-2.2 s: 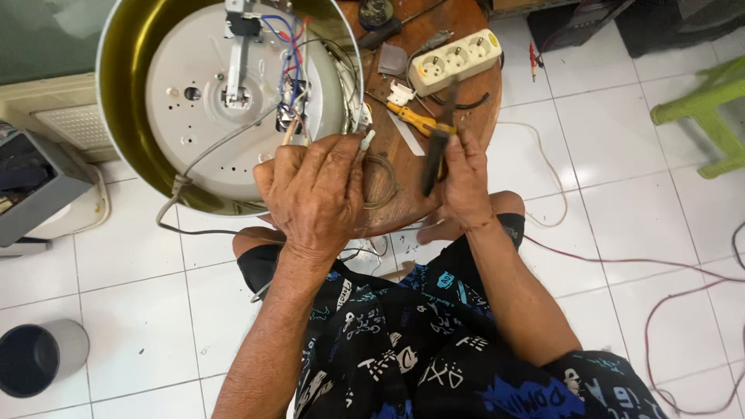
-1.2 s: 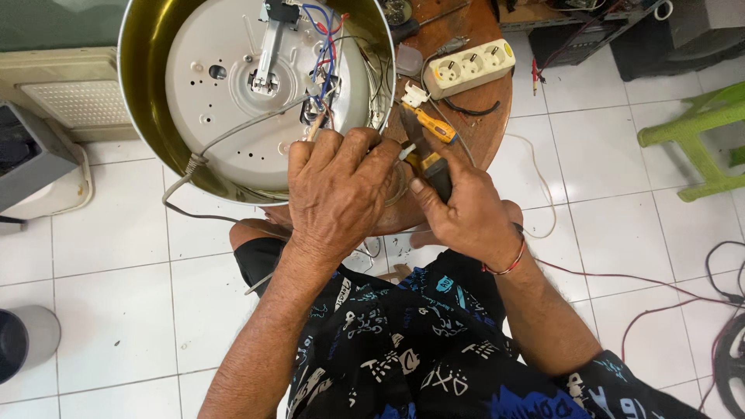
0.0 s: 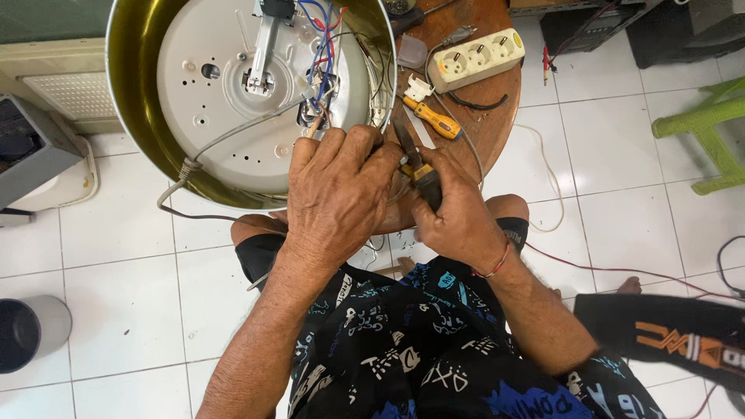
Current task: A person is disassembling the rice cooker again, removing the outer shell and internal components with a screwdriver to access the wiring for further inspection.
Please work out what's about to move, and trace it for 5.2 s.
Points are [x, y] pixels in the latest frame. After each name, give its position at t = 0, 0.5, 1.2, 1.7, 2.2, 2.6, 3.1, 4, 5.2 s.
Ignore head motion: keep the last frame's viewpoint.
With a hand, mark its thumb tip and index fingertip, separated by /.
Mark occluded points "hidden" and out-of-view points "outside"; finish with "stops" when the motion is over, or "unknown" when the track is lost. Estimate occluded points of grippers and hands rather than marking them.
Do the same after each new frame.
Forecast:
yellow and black pliers: [417, 166] [464, 133] [406, 135] [435, 146] stops
thin blue wire: [402, 161] [393, 152] [348, 165] [380, 181] [391, 172] [417, 150] [415, 153] [371, 198] [334, 225]
thin black wire: hidden hidden hidden [371, 182] [370, 181] [368, 179] [366, 182] [331, 192] [316, 215]
left hand: [383, 157]/[391, 158] [380, 156]/[383, 154] [344, 172]/[345, 169] [382, 202]/[381, 199] [382, 197]/[381, 195] [373, 201]/[379, 203] [356, 202]/[354, 197] [303, 213]/[306, 212] [280, 238]/[282, 229]
right hand: [412, 190]/[411, 146] [454, 169]/[450, 130] [402, 155]/[425, 118] [390, 208]/[373, 188] [406, 192]/[397, 190] [435, 144]/[445, 159] [430, 165]/[436, 166] [397, 216]/[393, 216] [344, 251]/[343, 248]

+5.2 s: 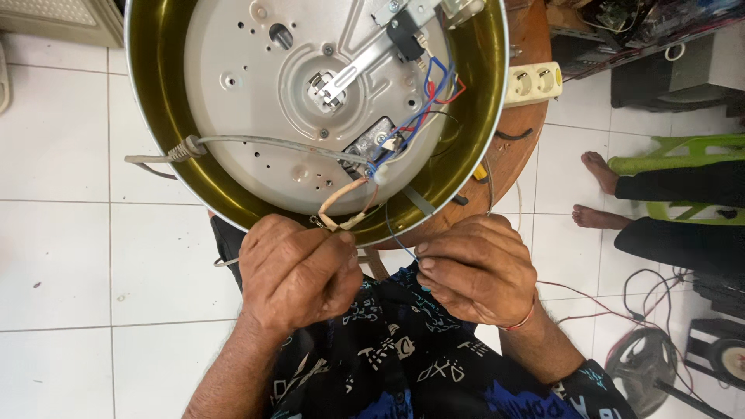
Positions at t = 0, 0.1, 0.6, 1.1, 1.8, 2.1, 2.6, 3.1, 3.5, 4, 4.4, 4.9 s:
thin blue wire: [398, 239] [400, 237] [417, 194] [444, 175] [437, 213] [428, 216] [376, 161] stops
thin black wire: [363, 218] [364, 215] [359, 219] [362, 217] [364, 219] [358, 216] [358, 223] [353, 204] [367, 193] [386, 178] stops
left hand: [350, 251]/[355, 241] [349, 241]/[354, 234] [351, 257]/[357, 255] [341, 243]/[342, 238] [342, 252]/[344, 244] [334, 254]/[342, 251] [319, 261]/[315, 241] [317, 244]/[309, 222] [334, 250]/[316, 225] [244, 280]/[247, 273] [288, 304]/[287, 297] [292, 291]/[291, 286]
right hand: [424, 277]/[419, 272] [428, 278]/[421, 272] [440, 196]/[455, 188] [486, 158]/[502, 170] [463, 214]/[477, 204] [459, 218]/[469, 206] [527, 215]/[526, 191] [515, 220]/[508, 211] [539, 211]/[536, 202] [576, 209]/[573, 201] [537, 218]/[529, 212] [492, 230]/[483, 222]

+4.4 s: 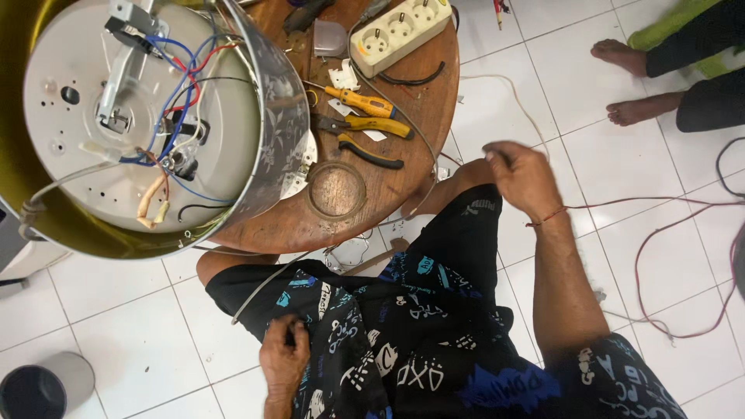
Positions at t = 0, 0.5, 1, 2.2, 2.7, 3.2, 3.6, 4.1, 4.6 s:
grey power plug with cord: [375, 8] hidden hidden hidden hidden [351, 9] outside [396, 28] [400, 27]
cream three-socket power strip: [400, 29] [400, 29] [400, 29] [400, 29] [400, 29] [400, 29] [400, 29] [385, 41] [389, 39]
left hand: [299, 325]/[297, 319] [301, 313]/[301, 308] [295, 308]/[295, 304] [288, 310]/[287, 306] [285, 317]/[284, 311] [286, 313]/[286, 307] [288, 312]/[288, 307] stops
right hand: [490, 154]/[484, 151] [470, 181]/[462, 177] [544, 162]/[539, 156] [497, 215]/[487, 211] unknown

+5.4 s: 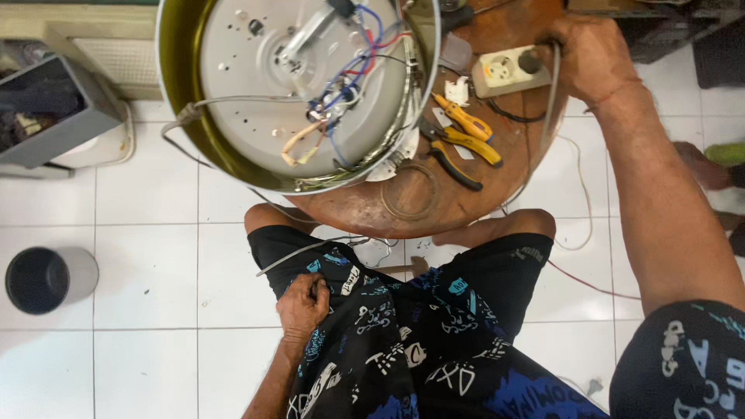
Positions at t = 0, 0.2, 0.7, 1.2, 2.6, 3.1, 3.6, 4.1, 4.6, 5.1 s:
cream three-socket power strip: [519, 69] [514, 69] [552, 66] [552, 66] [552, 66] [552, 66] [552, 66] [552, 66] [519, 67] [505, 70]
left hand: [323, 284]/[323, 278] [321, 285]/[319, 280] [323, 282]/[322, 278] [316, 284]/[316, 280] [308, 285]/[306, 284] [316, 290]/[313, 286] [271, 302]/[215, 249] [352, 290]/[344, 273] [417, 285]/[418, 276] [397, 286]/[397, 272]
right hand: [538, 54]/[543, 45] [529, 56]/[546, 57] [480, 125]/[503, 120] [488, 61]/[475, 52] unknown

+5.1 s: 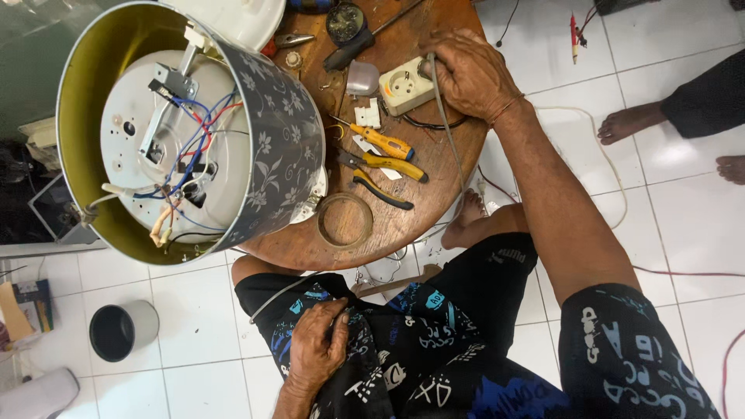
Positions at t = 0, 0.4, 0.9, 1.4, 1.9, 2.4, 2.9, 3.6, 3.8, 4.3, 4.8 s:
small white plastic part: [368, 114] [368, 114] [368, 114] [368, 114] [374, 103] [381, 92] [369, 57] hidden hidden hidden hidden
clear and yellow tester screwdriver: hidden hidden hidden [338, 65] hidden hidden hidden [350, 71] [342, 77] [340, 106] [136, 191]
left hand: [344, 317]/[346, 303] [347, 314]/[349, 300] [296, 347]/[298, 339] [296, 345]/[299, 336] [299, 343]/[303, 334] [301, 338]/[304, 328] [303, 335]/[306, 325] stops
right hand: [424, 62]/[422, 50] [429, 58]/[424, 54] [482, 75]/[464, 61] [417, 102]/[415, 80] [365, 125]/[366, 125] [387, 99]/[378, 81] [370, 59]/[370, 38] [389, 35]/[415, 28] [389, 54]/[417, 50] [395, 88]/[407, 84] [190, 167]/[184, 150]

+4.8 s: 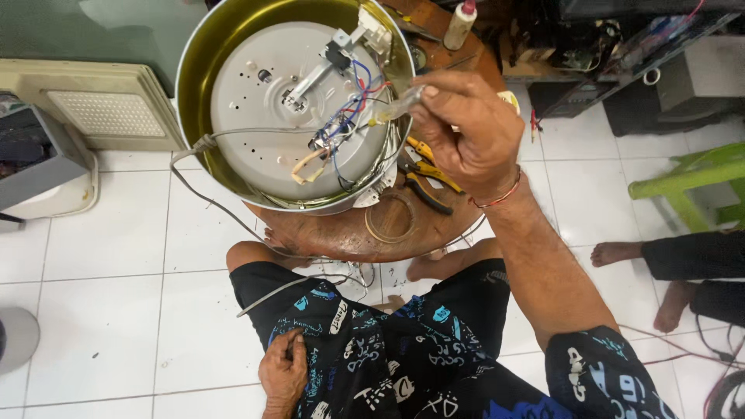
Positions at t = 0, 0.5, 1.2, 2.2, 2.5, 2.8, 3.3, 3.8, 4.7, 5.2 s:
grey power plug with cord: [482, 109] [482, 109] [482, 109] [482, 109] [482, 109] [482, 109] [482, 109] [482, 109] [474, 111] [533, 66]
cream three-socket power strip: [508, 102] [508, 102] [508, 102] [508, 102] [508, 102] [508, 102] [508, 102] [508, 102] [467, 116] [476, 121]
clear and yellow tester screwdriver: [390, 113] [387, 85] [289, 29] [217, 15] [208, 42] [207, 66] [423, 250] [438, 295] hidden hidden
left hand: [298, 338]/[300, 330] [302, 335]/[302, 327] [302, 335]/[303, 326] [302, 335]/[304, 327] [302, 335]/[304, 327] [301, 335]/[304, 327] [338, 339]/[326, 312] [438, 298]/[450, 269] [445, 118]/[447, 117] [452, 127]/[449, 129]
right hand: [414, 110]/[420, 94] [417, 54]/[429, 47] outside outside [222, 17]/outside [212, 41]/[204, 31] [462, 272]/[452, 254] [481, 191]/[471, 187] [474, 109]/[482, 107] [524, 79]/[522, 80]

